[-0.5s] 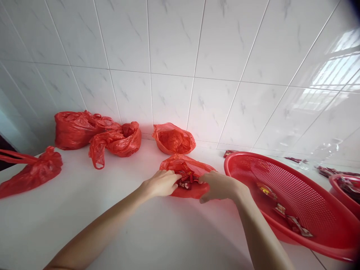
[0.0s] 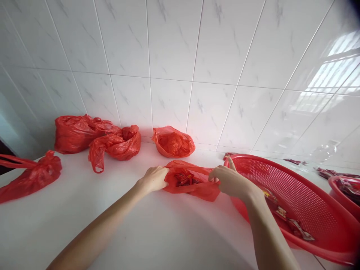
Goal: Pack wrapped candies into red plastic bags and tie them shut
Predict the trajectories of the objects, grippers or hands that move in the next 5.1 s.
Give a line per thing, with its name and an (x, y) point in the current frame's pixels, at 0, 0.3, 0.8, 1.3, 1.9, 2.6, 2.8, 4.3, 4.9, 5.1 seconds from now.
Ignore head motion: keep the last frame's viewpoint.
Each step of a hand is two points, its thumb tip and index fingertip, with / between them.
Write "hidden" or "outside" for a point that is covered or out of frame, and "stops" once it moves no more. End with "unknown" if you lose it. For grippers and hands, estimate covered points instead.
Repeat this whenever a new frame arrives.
red plastic bag filled with candies: (190, 181) (194, 171) (187, 180) (200, 189) (203, 187) (186, 176) (188, 177) (203, 186) (206, 190) (199, 186)
left hand: (165, 183)/(167, 181) (172, 160)/(171, 164) (160, 134)/(160, 140) (227, 156)/(224, 142) (201, 134)/(201, 139) (189, 135)/(190, 129) (181, 138)/(183, 126) (200, 173)/(211, 167) (203, 174)/(205, 141) (207, 159)/(213, 152)
right hand: (225, 183)/(211, 185) (227, 156)/(219, 154) (238, 143)/(235, 139) (228, 147)/(229, 137) (203, 162)/(197, 159) (200, 149)/(193, 156) (209, 145)/(204, 155) (208, 147)/(197, 153) (206, 153)/(200, 163) (207, 155)/(199, 150)

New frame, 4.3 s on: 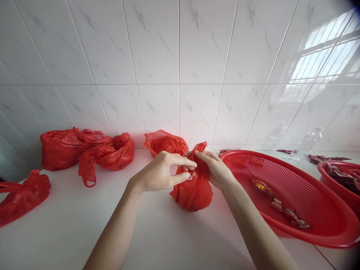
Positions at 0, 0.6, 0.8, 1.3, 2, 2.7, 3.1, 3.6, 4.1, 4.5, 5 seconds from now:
red plastic bag filled with candies: (193, 189) (196, 193) (189, 189) (185, 185) (182, 182) (185, 187) (203, 207) (176, 191) (183, 203) (182, 195) (187, 196)
left hand: (190, 176)/(200, 168) (193, 177)/(193, 142) (195, 160)/(202, 152) (190, 148)/(193, 152) (175, 148)/(172, 152) (178, 141)/(177, 146) (201, 155)/(202, 159) (182, 141)/(185, 147) (162, 131)/(164, 137) (176, 137)/(178, 144) (184, 149)/(183, 136)
right hand: (195, 149)/(186, 156) (193, 155)/(189, 166) (195, 157)/(187, 152) (195, 161)/(185, 154) (198, 193)/(205, 204) (199, 158)/(198, 166) (196, 153)/(196, 149) (178, 193)/(177, 144) (175, 183)/(174, 185) (173, 184)/(172, 175) (187, 162)/(180, 172)

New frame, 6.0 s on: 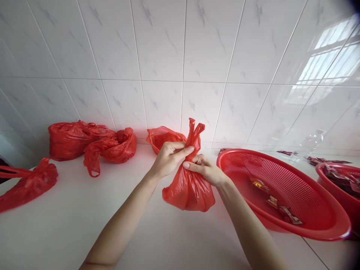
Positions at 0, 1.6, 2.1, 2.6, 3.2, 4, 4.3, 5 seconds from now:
red plastic bag filled with candies: (189, 187) hidden hidden (36, 180) stops
thin red plastic bag: hidden (168, 143) (168, 143) (168, 143) (170, 143) (168, 130) (163, 167) (177, 164)
open red bag holding spare bags: (164, 139) (164, 139) (164, 139) (164, 139) (164, 139) (180, 152) (173, 136) (173, 136)
right hand: (185, 165)/(194, 173) (261, 150)/(256, 138) unknown

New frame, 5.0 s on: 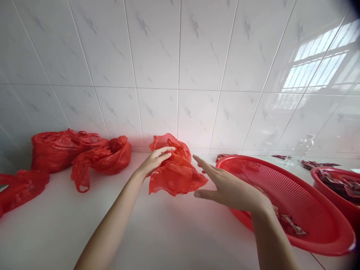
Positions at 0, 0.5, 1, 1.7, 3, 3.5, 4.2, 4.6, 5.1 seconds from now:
thin red plastic bag: (175, 177) (190, 177) (194, 171) (179, 200) (173, 190) (180, 190) stops
left hand: (173, 154)/(177, 149) (167, 151)/(167, 150) (174, 168)/(179, 156) (179, 179)/(170, 187) unknown
right hand: (196, 192)/(194, 157) (222, 159)/(213, 148) (229, 152)/(224, 145) (192, 196)/(198, 207) (191, 184)/(192, 194) (197, 198)/(194, 196) (196, 189)/(190, 195) (202, 194)/(197, 186) (196, 191)/(192, 189)

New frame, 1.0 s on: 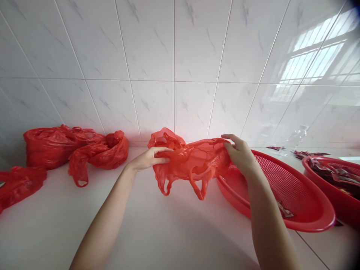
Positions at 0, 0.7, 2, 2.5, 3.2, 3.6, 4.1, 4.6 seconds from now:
thin red plastic bag: (190, 162) (176, 190) (171, 181) (177, 181) (178, 182) (178, 178) (178, 180) (177, 182)
left hand: (171, 160)/(176, 149) (176, 171)/(167, 179) unknown
right hand: (224, 143)/(220, 137) (189, 186)/(195, 196) (187, 175)/(189, 185) (194, 189)/(191, 187) (193, 180)/(188, 186) (198, 185)/(194, 177) (193, 182)/(189, 180) (195, 186)/(189, 180)

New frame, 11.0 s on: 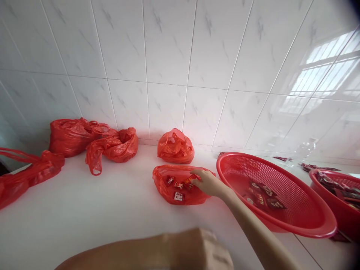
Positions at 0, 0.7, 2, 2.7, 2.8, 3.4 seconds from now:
red and white wrapped candy: (179, 197) (180, 183) (200, 186) (203, 189) stops
left hand: (216, 269)/outside (179, 189)/(187, 176) (204, 186)/(204, 191) (201, 183)/(206, 190) (201, 184)/(207, 190) (203, 188)/(204, 195)
right hand: (196, 181)/(190, 180) (199, 207)/(197, 213) (202, 194)/(201, 198) (205, 194)/(203, 198) (205, 194)/(204, 199) (203, 197)/(202, 198)

